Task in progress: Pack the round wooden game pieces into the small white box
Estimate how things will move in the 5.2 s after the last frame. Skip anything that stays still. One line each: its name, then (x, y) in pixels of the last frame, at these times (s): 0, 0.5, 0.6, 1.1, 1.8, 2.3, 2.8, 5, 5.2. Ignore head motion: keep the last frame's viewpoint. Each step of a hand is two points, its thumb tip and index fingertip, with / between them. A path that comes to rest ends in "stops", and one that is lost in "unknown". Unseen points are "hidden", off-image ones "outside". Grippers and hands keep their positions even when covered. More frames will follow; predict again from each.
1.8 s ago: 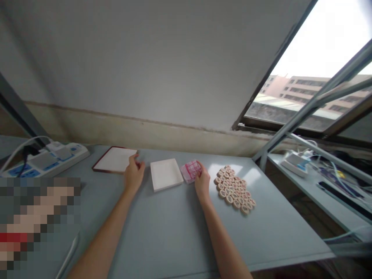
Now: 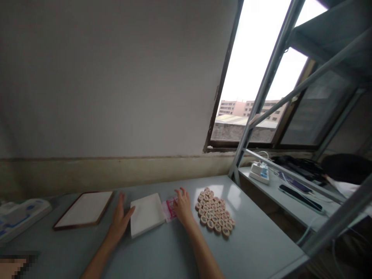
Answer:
small white box: (147, 215) (147, 215) (147, 215) (147, 215) (155, 227) (156, 225) (156, 225) (157, 215) (154, 223)
folded pink-printed plastic sheet: (171, 208) (172, 209) (173, 207) (176, 198) (156, 217) (154, 211) (152, 208) (155, 217) (154, 223)
left hand: (133, 205)/(122, 193) (132, 205)/(117, 191) (133, 206)/(118, 191) (131, 204)/(129, 194) (144, 218)/(152, 213) (149, 210)/(152, 209) (144, 210)/(147, 209) (151, 215)/(155, 206) (148, 208)/(152, 199)
right hand: (179, 201)/(176, 191) (178, 206)/(178, 190) (180, 206)/(177, 193) (182, 195)/(179, 189) (163, 216)/(155, 198) (162, 215)/(162, 197) (165, 205)/(165, 207) (199, 216)/(195, 206) (205, 221)/(199, 211)

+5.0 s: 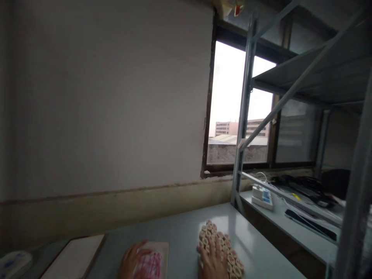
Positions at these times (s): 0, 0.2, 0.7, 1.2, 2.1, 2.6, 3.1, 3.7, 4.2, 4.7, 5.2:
small white box: (152, 263) (149, 275) (148, 274) outside outside outside (152, 278) outside outside stops
folded pink-printed plastic sheet: (150, 265) (149, 273) outside stops
round wooden game piece: hidden hidden (197, 263) (147, 262) (149, 259) (148, 260) stops
round wooden game piece: hidden hidden hidden hidden hidden hidden (198, 250) (156, 261) stops
round wooden game piece: hidden hidden hidden hidden hidden hidden hidden hidden (198, 249) (184, 238) (164, 253)
left hand: (147, 265)/(151, 251) (143, 256)/(147, 243) (139, 251)/(142, 248) (139, 257)/(144, 251) (145, 263)/(153, 253) (151, 259)/(153, 254) (150, 261)/(153, 255) (151, 256)/(153, 254) (150, 260)/(153, 256) (153, 261)/(153, 256) (154, 260)/(153, 257)
right hand: (203, 263)/(197, 249) (209, 269)/(202, 255) (203, 267)/(193, 261) (150, 263)/(144, 262) (150, 264)/(150, 261) (158, 258)/(159, 259) (198, 244)/(200, 244) (155, 264)/(155, 257) (197, 242)/(198, 236) (185, 244)/(183, 237) (164, 252)/(162, 246)

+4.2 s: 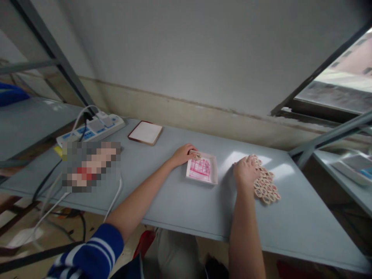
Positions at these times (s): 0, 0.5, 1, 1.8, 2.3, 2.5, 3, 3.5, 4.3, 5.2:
round wooden game piece: (235, 166) (226, 154) (210, 156) (204, 159) stops
round wooden game piece: hidden hidden hidden hidden (244, 167) (236, 161) (211, 160) stops
round wooden game piece: hidden hidden hidden hidden hidden hidden hidden hidden (221, 157) (193, 155)
right hand: (238, 162)/(240, 159) (228, 159)/(226, 154) (210, 156)/(208, 152) (207, 159)/(204, 158) (245, 164)/(247, 165) (232, 159)/(234, 159) (212, 160)/(214, 157) (237, 159)/(244, 152) (228, 157)/(224, 156) (197, 157)/(196, 157)

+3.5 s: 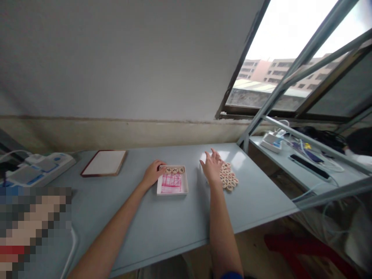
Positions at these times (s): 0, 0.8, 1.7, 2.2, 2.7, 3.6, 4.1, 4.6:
round wooden game piece: hidden (189, 163) (164, 170) (160, 172) stops
round wooden game piece: hidden (210, 158) (210, 158) (204, 159) (170, 171) (165, 171) stops
right hand: (201, 161)/(205, 154) (193, 162)/(190, 162) (167, 172)/(166, 172) (207, 161)/(204, 158) (172, 173)/(167, 168) (179, 171)/(181, 171) (185, 164)/(185, 164) (212, 168)/(213, 168)

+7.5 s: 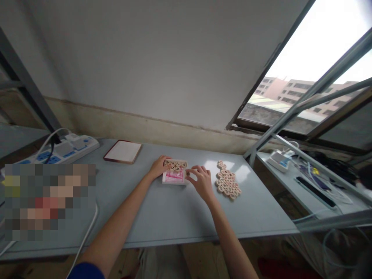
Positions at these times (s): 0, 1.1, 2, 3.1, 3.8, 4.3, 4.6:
round wooden game piece: hidden (220, 192) (167, 174) stops
round wooden game piece: hidden hidden hidden (209, 198) (173, 174) stops
right hand: (188, 176)/(187, 171) (221, 200)/(218, 189) (179, 172)/(178, 171) (212, 195)/(209, 192) (179, 173)/(180, 170) (211, 171)/(209, 170) (220, 181)/(216, 178)

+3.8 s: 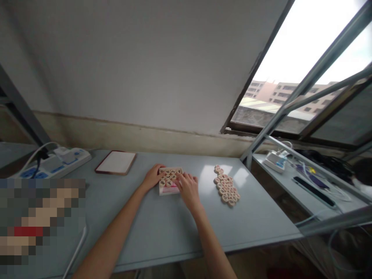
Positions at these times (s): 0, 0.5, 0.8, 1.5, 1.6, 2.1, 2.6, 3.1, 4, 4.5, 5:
round wooden game piece: hidden hidden hidden (203, 198) (195, 200) (175, 183) stops
round wooden game piece: hidden hidden (215, 182) (206, 182) stops
round wooden game piece: hidden hidden hidden hidden hidden hidden hidden (203, 204) (181, 182) stops
right hand: (174, 181)/(175, 178) (207, 177)/(205, 177) (217, 187)/(213, 184) (207, 198)/(205, 197) (200, 199)/(197, 199) (178, 183)/(177, 177) (193, 182)/(193, 183) (204, 207)/(201, 199) (190, 191)/(190, 182) (223, 208)/(223, 197) (217, 205)/(215, 203)

